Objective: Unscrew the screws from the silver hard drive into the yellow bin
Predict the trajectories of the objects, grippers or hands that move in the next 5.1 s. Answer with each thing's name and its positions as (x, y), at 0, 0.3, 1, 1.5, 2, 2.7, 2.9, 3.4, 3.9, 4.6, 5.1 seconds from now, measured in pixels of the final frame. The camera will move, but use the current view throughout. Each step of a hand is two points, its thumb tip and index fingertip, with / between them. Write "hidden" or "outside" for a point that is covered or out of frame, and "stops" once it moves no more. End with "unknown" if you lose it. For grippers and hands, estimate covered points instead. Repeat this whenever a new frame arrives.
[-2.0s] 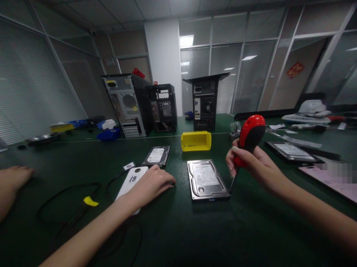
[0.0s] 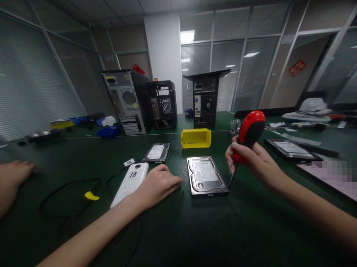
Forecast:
red and black screwdriver: (247, 142) (247, 142) (246, 142) (245, 130) (203, 141) (195, 144) (193, 144) (189, 147) (188, 146) (181, 145) (186, 144)
left hand: (178, 184)/(184, 183) (186, 190)/(197, 182) (191, 196)/(201, 191) (189, 196)/(197, 183) (195, 200)/(192, 174) (194, 197)/(193, 185) (194, 197)/(192, 191) (196, 197)/(192, 193) (197, 197)/(194, 194) (198, 196)/(196, 195) (196, 198)/(193, 193)
right hand: (233, 144)/(231, 147) (233, 144)/(230, 146) (232, 145)/(229, 147) (229, 131)/(226, 132) (190, 142)/(190, 144) (191, 144)/(184, 145) (186, 148)/(184, 145) (181, 154)/(179, 147) (181, 143)/(181, 141) (172, 138)/(168, 119) (189, 138)/(168, 123)

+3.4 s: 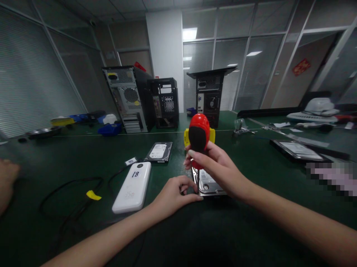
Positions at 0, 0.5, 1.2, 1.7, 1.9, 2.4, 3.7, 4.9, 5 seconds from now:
red and black screwdriver: (199, 147) (198, 146) (190, 145) (196, 144) (197, 142) (200, 145) (198, 144) stops
right hand: (190, 154)/(187, 147) (191, 142)/(189, 140) (181, 136)/(176, 116) (200, 137)/(176, 121) (201, 136)/(179, 122) (184, 142)/(189, 130) (185, 111)/(178, 132) (176, 124)/(183, 131) (176, 124)/(185, 130)

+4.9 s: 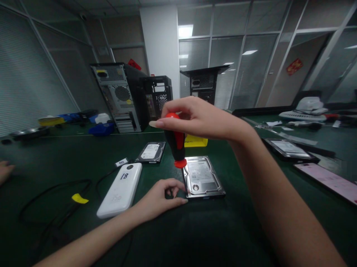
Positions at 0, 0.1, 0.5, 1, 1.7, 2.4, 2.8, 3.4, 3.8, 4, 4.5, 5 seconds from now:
right hand: (154, 126)/(166, 133) (154, 126)/(168, 131) (155, 118)/(174, 135) (153, 126)/(165, 136) (156, 120)/(172, 134) (160, 125)/(161, 127) (164, 120)/(162, 131) (159, 127)/(172, 133) (167, 121)/(177, 133) (161, 125)/(177, 135) (167, 117)/(170, 133) (161, 115)/(179, 135)

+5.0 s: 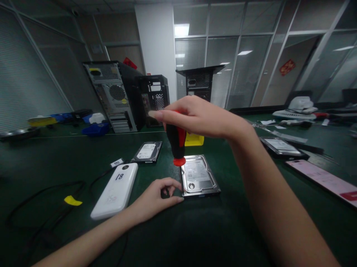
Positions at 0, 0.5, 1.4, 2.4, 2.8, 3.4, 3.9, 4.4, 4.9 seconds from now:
right hand: (154, 114)/(173, 134) (155, 116)/(163, 132) (151, 118)/(172, 133) (150, 119)/(170, 134) (156, 115)/(161, 129) (145, 118)/(166, 137) (147, 117)/(162, 135) (149, 121)/(173, 134) (155, 111)/(173, 134)

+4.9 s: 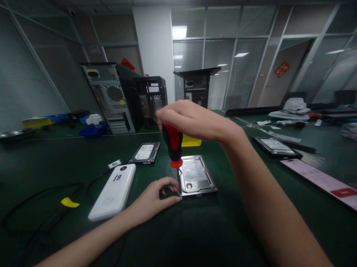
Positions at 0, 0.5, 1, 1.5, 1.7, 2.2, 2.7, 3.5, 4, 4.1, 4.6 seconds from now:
right hand: (152, 113)/(170, 135) (144, 120)/(168, 137) (141, 115)/(169, 138) (150, 111)/(155, 133) (152, 112)/(149, 125) (151, 119)/(147, 129) (146, 128)/(159, 136) (150, 129)/(157, 137) (149, 130)/(156, 132) (149, 131)/(156, 133) (143, 126)/(165, 136)

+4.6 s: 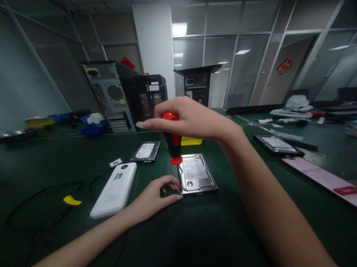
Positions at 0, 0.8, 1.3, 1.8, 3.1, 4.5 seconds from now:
right hand: (143, 123)/(165, 134) (145, 121)/(165, 134) (149, 104)/(169, 131) (148, 114)/(153, 127) (151, 118)/(152, 126) (148, 118)/(155, 136)

